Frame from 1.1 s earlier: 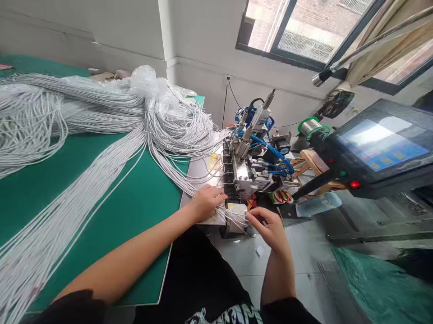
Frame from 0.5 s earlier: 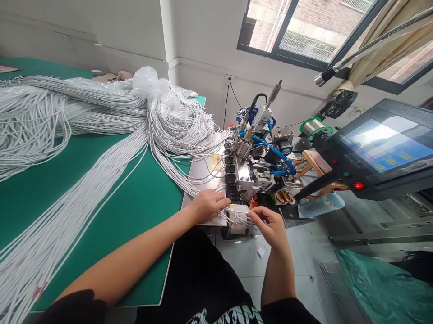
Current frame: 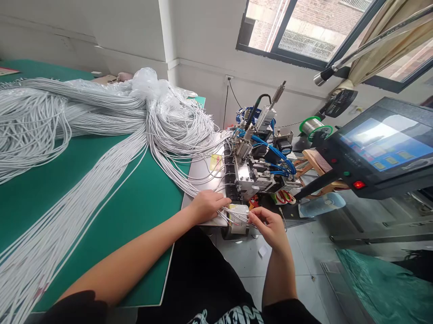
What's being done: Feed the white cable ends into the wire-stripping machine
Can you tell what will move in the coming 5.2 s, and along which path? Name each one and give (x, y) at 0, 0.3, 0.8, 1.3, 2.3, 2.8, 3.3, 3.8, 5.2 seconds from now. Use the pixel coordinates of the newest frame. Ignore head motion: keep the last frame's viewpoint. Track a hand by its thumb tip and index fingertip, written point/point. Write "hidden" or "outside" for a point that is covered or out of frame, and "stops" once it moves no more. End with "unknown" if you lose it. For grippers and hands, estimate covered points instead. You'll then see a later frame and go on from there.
white cable: (239, 212) (240, 212) (239, 213) (240, 214) (240, 213) (239, 209) (237, 208) (235, 202) (236, 199)
left hand: (216, 205)/(228, 202) (215, 206)/(226, 204) (214, 206)/(226, 205) (214, 207)/(225, 205) (213, 207)/(225, 205) (220, 204)/(226, 204) (224, 210)/(227, 210) (223, 201)/(223, 202) (220, 202)/(229, 200)
right hand: (250, 214)/(250, 220) (250, 215)/(249, 220) (249, 214)/(249, 221) (248, 214)/(248, 220) (248, 214)/(248, 219) (249, 211)/(246, 212) (249, 207)/(249, 211) (253, 202)/(252, 206) (246, 199)/(245, 202)

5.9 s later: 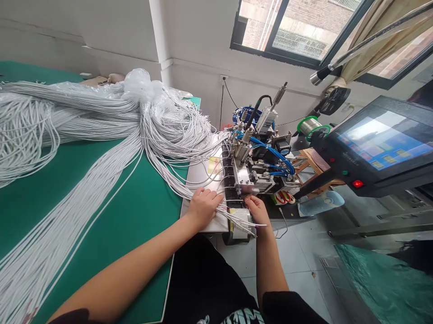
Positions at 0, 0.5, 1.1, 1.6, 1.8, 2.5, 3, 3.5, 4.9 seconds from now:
bunch of white cables: (222, 211) (222, 212) (220, 212) (222, 220) stops
white cable: (233, 201) (234, 200) (231, 189) (231, 189) (231, 189) hidden hidden hidden hidden
white cable: hidden hidden hidden (230, 210) (231, 206) (234, 208) (234, 205) (233, 206) (235, 200)
left hand: (213, 202)/(220, 201) (212, 203)/(220, 202) (218, 199)/(224, 192) (224, 207)/(231, 202) (224, 205)/(231, 198) (224, 207)/(227, 211) (221, 202)/(221, 208) (220, 202)/(221, 207) (217, 204)/(228, 201)
right hand: (245, 199)/(247, 205) (248, 200)/(248, 208) (253, 203)/(251, 210) (235, 212)/(234, 214) (236, 208)/(234, 210) (247, 206)/(241, 204) (246, 202)/(240, 201) (245, 204)/(240, 202) (244, 199)/(246, 205)

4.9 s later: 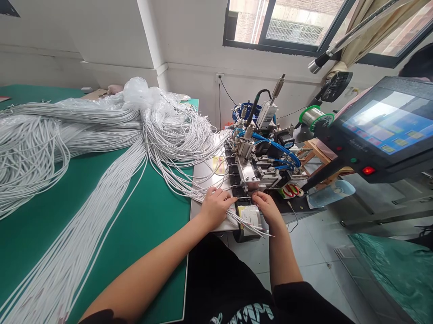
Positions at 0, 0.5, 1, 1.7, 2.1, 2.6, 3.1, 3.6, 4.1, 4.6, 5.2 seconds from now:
white cable: (242, 198) (242, 198) (241, 197) (241, 198) (241, 198) (241, 199) (241, 199) (241, 199) (241, 199) (235, 187) hidden
left hand: (225, 204)/(236, 199) (224, 206)/(234, 200) (226, 202)/(231, 195) (226, 204)/(233, 200) (225, 205)/(232, 201) (226, 204)/(233, 199) (225, 206)/(233, 200) (225, 206)/(233, 200) (231, 201)/(235, 200) (229, 201)/(237, 193) (224, 203)/(233, 185)
right hand: (251, 196)/(254, 202) (252, 196)/(253, 203) (255, 196)/(256, 202) (252, 197)/(252, 204) (253, 197)/(253, 204) (253, 197)/(253, 204) (253, 198)/(253, 204) (253, 197)/(253, 204) (260, 198)/(258, 202) (236, 215)/(232, 211) (232, 207)/(230, 206)

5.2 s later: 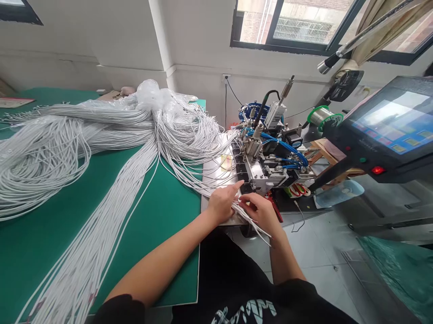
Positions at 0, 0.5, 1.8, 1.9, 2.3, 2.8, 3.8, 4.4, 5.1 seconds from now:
white cable: (240, 202) (238, 201) (250, 199) (250, 200) (254, 199) (252, 195) (244, 185) hidden hidden
left hand: (233, 199)/(242, 182) (233, 198)/(239, 179) (237, 200)/(237, 203) (238, 200)/(238, 203) (235, 199)/(242, 199) (235, 197)/(242, 195) (231, 196)/(238, 188) (231, 195)/(237, 189) (235, 195)/(231, 199)
right hand: (241, 203)/(239, 202) (237, 205)/(231, 202) (264, 191)/(258, 192) (266, 193)/(259, 194) (265, 196)/(262, 198) (262, 194)/(262, 200) (257, 200)/(254, 204) (238, 195)/(237, 201) (249, 192)/(247, 197)

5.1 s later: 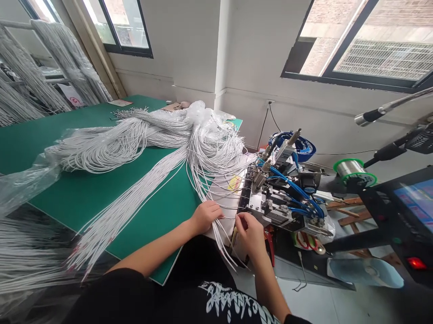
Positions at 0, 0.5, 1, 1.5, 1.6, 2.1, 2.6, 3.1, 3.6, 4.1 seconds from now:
bunch of white cables: (217, 228) (224, 236) (234, 233) (236, 235) (237, 236) (226, 232) (226, 229) (225, 226) (230, 238) (232, 235)
white cable: (230, 217) (234, 226) (249, 226) (250, 224) (250, 224) (242, 209) hidden hidden hidden hidden
white cable: hidden hidden hidden hidden hidden hidden (231, 230) (239, 219) (244, 230) (249, 224)
small orange-handled tool: hidden hidden (256, 250) (256, 250) (257, 251) (260, 246) (266, 237) (263, 241) (260, 244) (257, 248)
left hand: (224, 215)/(221, 217) (232, 227)/(229, 228) (232, 219)/(243, 224) (234, 220)/(249, 224) (236, 221)/(250, 225) (225, 220)/(237, 216) (228, 217)/(238, 212) (228, 216)/(234, 214) (235, 227)/(236, 229) (228, 221)/(243, 221)
right hand: (237, 217)/(235, 221) (240, 228)/(237, 234) (256, 227)/(253, 231) (253, 225)/(253, 232) (254, 224)/(253, 231) (263, 236)/(261, 244) (234, 231)/(234, 233) (248, 222)/(246, 226) (254, 228)/(252, 232) (256, 226)/(254, 231)

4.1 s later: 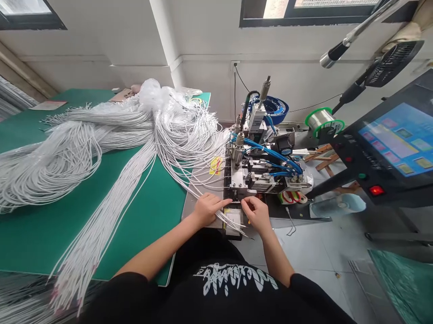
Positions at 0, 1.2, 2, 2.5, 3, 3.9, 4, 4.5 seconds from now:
white cable: (236, 202) (239, 202) (227, 189) hidden hidden hidden hidden hidden
white cable: hidden hidden (229, 220) (234, 201) (236, 204) stops
left hand: (217, 205)/(230, 201) (221, 206)/(237, 201) (218, 204)/(227, 199) (222, 199)/(225, 198) (226, 204)/(224, 208) (224, 205)/(226, 206) stops
right hand: (243, 201)/(243, 206) (241, 200)/(243, 206) (233, 221)/(233, 225) (245, 202)/(246, 207) (246, 199)/(245, 203) (244, 199)/(244, 203) stops

